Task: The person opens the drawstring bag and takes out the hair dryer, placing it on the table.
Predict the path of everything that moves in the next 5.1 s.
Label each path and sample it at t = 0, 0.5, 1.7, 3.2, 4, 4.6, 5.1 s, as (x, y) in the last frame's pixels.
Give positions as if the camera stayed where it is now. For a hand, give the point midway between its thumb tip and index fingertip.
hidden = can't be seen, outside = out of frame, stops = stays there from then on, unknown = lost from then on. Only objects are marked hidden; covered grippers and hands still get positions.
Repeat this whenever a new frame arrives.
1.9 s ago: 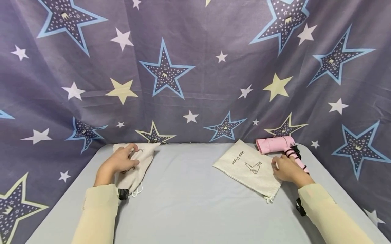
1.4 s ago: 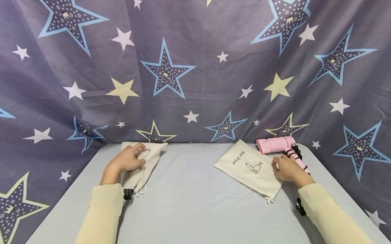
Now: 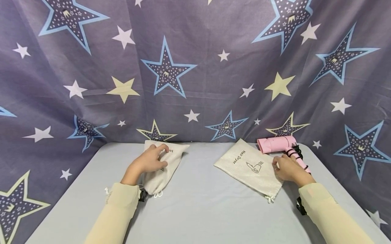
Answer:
cream drawstring bag printed "Hair Dryer": (163, 166) (169, 166) (181, 166) (195, 164) (200, 163) stops
left hand: (163, 157) (170, 158) (182, 159) (197, 157) (201, 156) (202, 156) (199, 159)

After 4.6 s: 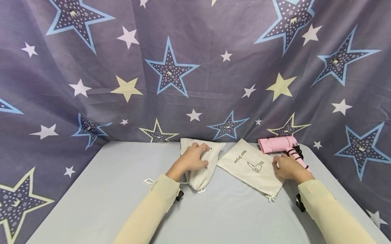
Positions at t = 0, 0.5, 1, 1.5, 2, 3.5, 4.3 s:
cream drawstring bag printed "Hair Dryer": (202, 162) (201, 163) (201, 163) (201, 163) (201, 163) (201, 156) (202, 151)
left hand: (203, 155) (201, 158) (196, 164) (193, 168) (186, 176) (189, 164) (190, 145)
right hand: (269, 166) (266, 163) (251, 163) (233, 164) (215, 170) (198, 176) (200, 152)

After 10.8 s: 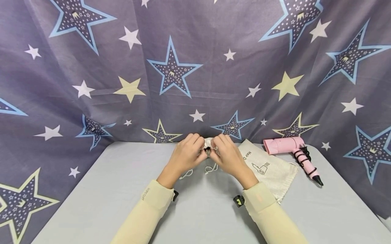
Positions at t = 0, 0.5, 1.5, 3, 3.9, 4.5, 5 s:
left hand: (196, 148) (193, 146) (192, 147) (186, 147) (186, 147) (182, 146) (181, 146)
right hand: (209, 148) (211, 147) (213, 145) (215, 145) (217, 145) (221, 144) (223, 143)

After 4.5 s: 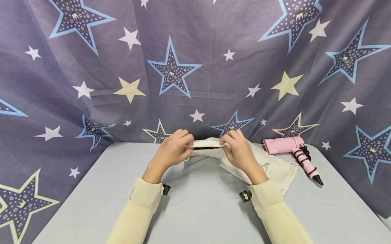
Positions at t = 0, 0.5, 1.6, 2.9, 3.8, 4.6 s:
cream drawstring bag printed "Hair Dryer": (207, 148) (208, 149) (208, 149) (208, 151) (208, 162) (211, 169)
left hand: (182, 146) (181, 146) (179, 147) (183, 155) (190, 177) (194, 191)
right hand: (220, 144) (222, 143) (228, 143) (227, 146) (232, 166) (232, 180)

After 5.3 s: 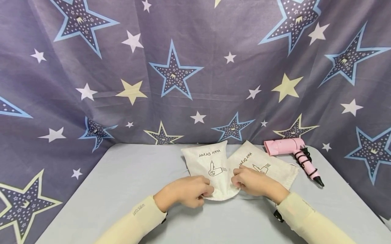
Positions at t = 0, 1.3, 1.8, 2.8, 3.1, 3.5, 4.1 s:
left hand: (196, 195) (193, 180) (193, 175) (192, 177) (191, 179) (191, 180) (189, 170)
right hand: (236, 185) (232, 178) (223, 189) (210, 184) stops

